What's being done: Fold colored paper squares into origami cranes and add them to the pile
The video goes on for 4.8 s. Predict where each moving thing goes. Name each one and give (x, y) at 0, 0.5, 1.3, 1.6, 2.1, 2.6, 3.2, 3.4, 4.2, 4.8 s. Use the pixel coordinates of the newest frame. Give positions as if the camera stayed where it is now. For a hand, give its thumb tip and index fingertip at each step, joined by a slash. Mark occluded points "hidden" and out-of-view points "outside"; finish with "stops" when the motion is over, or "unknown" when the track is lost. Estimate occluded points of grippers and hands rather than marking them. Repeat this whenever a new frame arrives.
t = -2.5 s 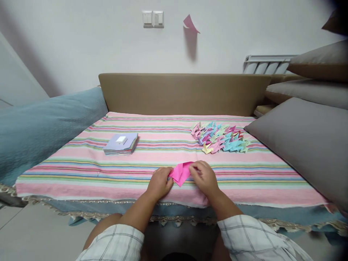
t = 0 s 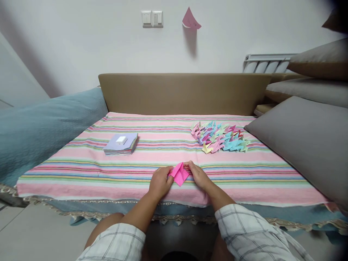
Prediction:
left hand: (172, 175)/(175, 169) (172, 175)/(175, 169) (174, 179)/(175, 172) (174, 180)/(176, 173) (174, 178)/(177, 174) (174, 178)/(177, 174) (174, 179)/(177, 174) (174, 180)/(176, 174) (173, 182)/(179, 173) (182, 187)/(180, 172)
right hand: (189, 161)/(179, 165) (184, 172)/(180, 167) (183, 174)/(180, 171) (184, 174)/(182, 174) (186, 183)/(183, 181) (183, 183)/(182, 182) (183, 183)/(182, 183) (183, 184)/(182, 184) (184, 184)/(181, 184) (186, 182)/(182, 181)

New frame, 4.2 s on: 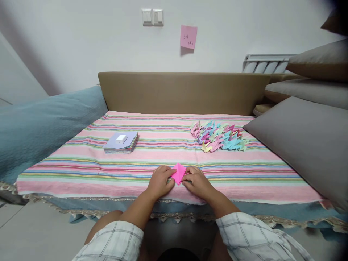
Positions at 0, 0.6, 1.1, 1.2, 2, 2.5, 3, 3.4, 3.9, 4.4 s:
left hand: (172, 180)/(178, 171) (182, 185)/(180, 171) (181, 186)/(180, 171) (181, 186)/(181, 171) (173, 178)/(175, 173) (168, 176)/(174, 173) (178, 183)/(181, 173) stops
right hand: (183, 182)/(181, 182) (185, 180)/(181, 179) (189, 172)/(183, 169) (186, 174)/(181, 172) (184, 175)/(182, 173) (183, 175)/(180, 171) (182, 176)/(180, 169) (183, 173)/(178, 167) (192, 174)/(184, 172) (189, 180)/(179, 179)

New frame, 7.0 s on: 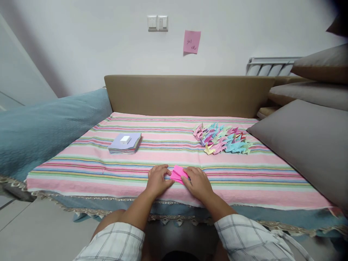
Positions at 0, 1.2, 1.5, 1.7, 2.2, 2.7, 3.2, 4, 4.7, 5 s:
left hand: (172, 181)/(171, 176) (179, 186)/(183, 178) (177, 186)/(182, 178) (177, 186)/(183, 178) (177, 186)/(183, 177) (177, 187)/(182, 181) (172, 179)/(176, 178) (172, 179)/(174, 178) (174, 180)/(176, 176) (175, 180)/(176, 176)
right hand: (182, 176)/(182, 170) (187, 173)/(185, 168) (187, 173)/(185, 169) (187, 173)/(185, 169) (187, 174)/(185, 170) (188, 169)/(184, 172) (187, 173)/(184, 173) (183, 180)/(180, 174) stops

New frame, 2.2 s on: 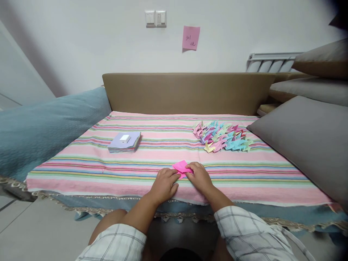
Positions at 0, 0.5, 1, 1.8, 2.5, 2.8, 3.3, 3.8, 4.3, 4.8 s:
bright pink origami paper: (181, 169) (181, 169) (180, 175) (178, 176) stops
left hand: (177, 184)/(183, 176) (177, 185)/(182, 179) (172, 178)/(176, 177) (172, 177)/(174, 177) (174, 178)/(176, 174) (175, 179)/(176, 175) (176, 180)/(178, 172) (177, 180)/(178, 171) stops
right hand: (187, 172)/(185, 168) (188, 168)/(184, 171) (187, 172)/(184, 171) (183, 178)/(180, 172) stops

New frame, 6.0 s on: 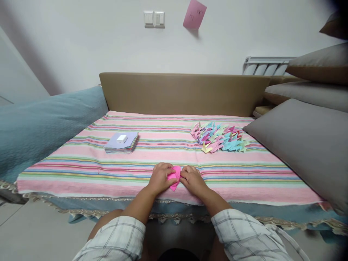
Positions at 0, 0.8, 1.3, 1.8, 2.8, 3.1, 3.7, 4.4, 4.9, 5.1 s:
left hand: (177, 180)/(177, 173) (171, 173)/(174, 168) (171, 169)/(173, 169) (173, 169)/(172, 170) (174, 175)/(177, 167) (174, 175)/(173, 173) (177, 181)/(176, 177) (179, 192)/(177, 182) (178, 185)/(176, 185) (178, 184)/(177, 179)

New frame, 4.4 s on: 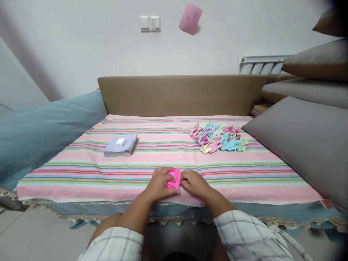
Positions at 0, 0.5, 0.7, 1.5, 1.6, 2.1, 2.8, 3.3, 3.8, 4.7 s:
left hand: (179, 194)/(176, 184) (177, 187)/(175, 188) (177, 186)/(176, 181) (177, 184)/(178, 173) (177, 184)/(178, 173) (177, 185)/(178, 175) (179, 192)/(176, 187) (179, 189)/(177, 188) (179, 184)/(175, 185) (177, 183)/(173, 185)
right hand: (179, 182)/(177, 182) (180, 182)/(178, 181) (181, 185)/(177, 177) (181, 182)/(177, 170) (181, 181)/(177, 170) (181, 179)/(177, 173) (180, 182)/(181, 183) (180, 182)/(181, 183) (185, 179)/(184, 181) (183, 178)/(186, 180)

